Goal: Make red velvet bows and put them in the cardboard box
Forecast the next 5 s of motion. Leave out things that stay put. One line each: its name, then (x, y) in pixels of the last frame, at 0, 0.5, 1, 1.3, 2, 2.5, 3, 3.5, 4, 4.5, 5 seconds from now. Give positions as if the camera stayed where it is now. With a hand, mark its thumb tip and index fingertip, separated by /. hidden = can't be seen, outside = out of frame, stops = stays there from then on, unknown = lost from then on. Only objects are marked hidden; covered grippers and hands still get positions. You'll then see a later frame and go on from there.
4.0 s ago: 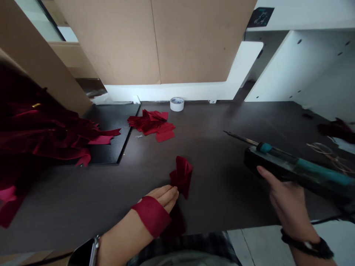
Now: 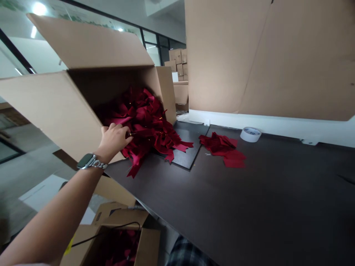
red velvet bow: (131, 136) (175, 127) (271, 206) (277, 220) (261, 186) (252, 186) (251, 201) stops
short red velvet strip: (234, 161) (234, 161) (234, 161) (234, 161) (234, 161) (234, 161) (234, 161) (232, 166) (261, 178) (257, 181) (257, 185)
left hand: (132, 135)/(129, 134) (179, 131)/(173, 131) (253, 211)/(252, 188) (266, 231)/(260, 206) (262, 178)/(252, 174) (252, 177)/(243, 173) (246, 184)/(241, 184) (226, 166)/(227, 168) (252, 177)/(253, 179) (260, 188)/(254, 186) (252, 184)/(249, 183)

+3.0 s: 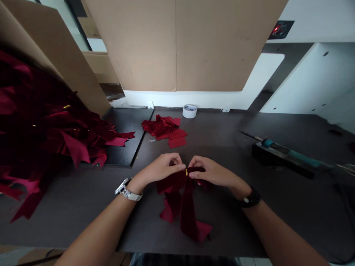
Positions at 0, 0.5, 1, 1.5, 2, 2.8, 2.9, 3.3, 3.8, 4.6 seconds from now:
short red velvet strip: (177, 142) (176, 147) (195, 152) (192, 156) (193, 160) (192, 158) (191, 157) (189, 152) (190, 154) (193, 152)
left hand: (184, 164)/(181, 164) (169, 151)/(170, 152) (186, 156)/(187, 157) (192, 165)/(188, 163) (187, 162)/(184, 162) (188, 163)/(180, 162) (186, 162)/(178, 162) (185, 159)/(178, 160) (191, 161)/(189, 160) (187, 155)/(188, 159)
right hand: (189, 174)/(190, 170) (191, 158)/(191, 161) (194, 154)/(192, 148) (192, 157)/(191, 155) (190, 162)/(188, 159) (193, 160)/(191, 158) (193, 161)/(192, 159) (193, 157)/(199, 146) (194, 155)/(197, 146) (196, 150)/(193, 151)

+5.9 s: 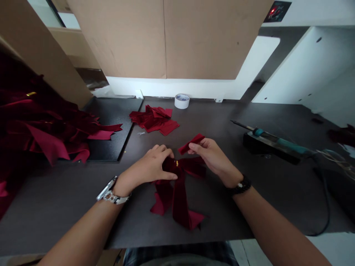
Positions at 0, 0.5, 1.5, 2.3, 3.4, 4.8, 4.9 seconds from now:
red velvet bow: (177, 171) (179, 168) (180, 163) (184, 164) (172, 157) (181, 159) (182, 159)
short red velvet strip: (191, 144) (186, 155) (185, 151) (184, 153) (174, 153) (183, 156) (184, 156)
left hand: (177, 171)/(174, 160) (175, 164)/(178, 158) (183, 166)/(178, 157) (180, 166)/(184, 159) (174, 149)/(171, 154) (184, 161)/(181, 161) (185, 160)/(182, 161)
right hand: (186, 146)/(188, 150) (179, 164)/(180, 163) (179, 155)/(182, 156) (180, 154)/(183, 162) (172, 174)/(174, 162) (182, 160)/(183, 153) (183, 159)/(183, 155)

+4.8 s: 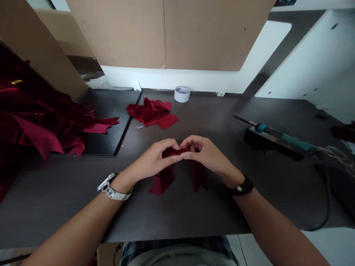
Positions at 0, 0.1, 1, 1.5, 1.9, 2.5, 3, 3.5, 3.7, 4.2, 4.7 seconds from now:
red velvet bow: (180, 154) (181, 154) (179, 152) (178, 149) (178, 145) (180, 150) (180, 152) stops
short red velvet strip: (182, 151) (182, 151) (182, 149) (182, 145) (181, 143) (181, 148) (182, 151) stops
left hand: (183, 156)/(180, 156) (184, 155)/(180, 156) (183, 151)/(180, 147) (181, 146)/(174, 140) (180, 145)/(172, 137) (181, 152)/(177, 145) (181, 154)/(180, 150) (182, 155)/(179, 151) (181, 154)/(179, 151) (180, 154)/(177, 150) (180, 151)/(176, 149)
right hand: (181, 155)/(181, 148) (182, 154)/(182, 150) (181, 150)/(187, 150) (184, 142)/(188, 145) (183, 144)/(187, 146) (183, 149)/(188, 150) (182, 151)/(187, 152) (182, 153)/(188, 154) (182, 153)/(187, 154) (220, 153)/(212, 149) (253, 148)/(264, 141)

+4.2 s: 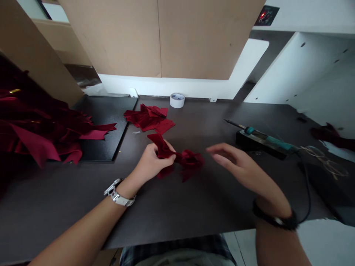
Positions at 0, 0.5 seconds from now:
right hand: (212, 155)/(206, 152) (244, 150)/(253, 143)

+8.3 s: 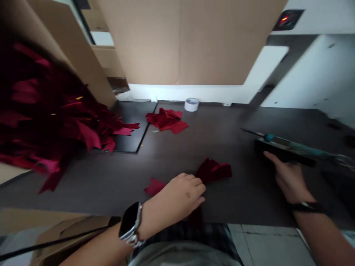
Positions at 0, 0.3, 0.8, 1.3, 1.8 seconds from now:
teal soldering iron on black stand: (286, 151) (274, 144) (274, 147) (269, 147) (272, 148)
left hand: (204, 199)/(200, 198) (206, 188)/(204, 194) (198, 184)/(204, 184) (199, 189)/(200, 189) (192, 190)/(195, 187)
right hand: (259, 149)/(270, 145) (263, 148)/(268, 144) (259, 149)/(262, 145) (253, 148)/(260, 144) (256, 154)/(264, 149)

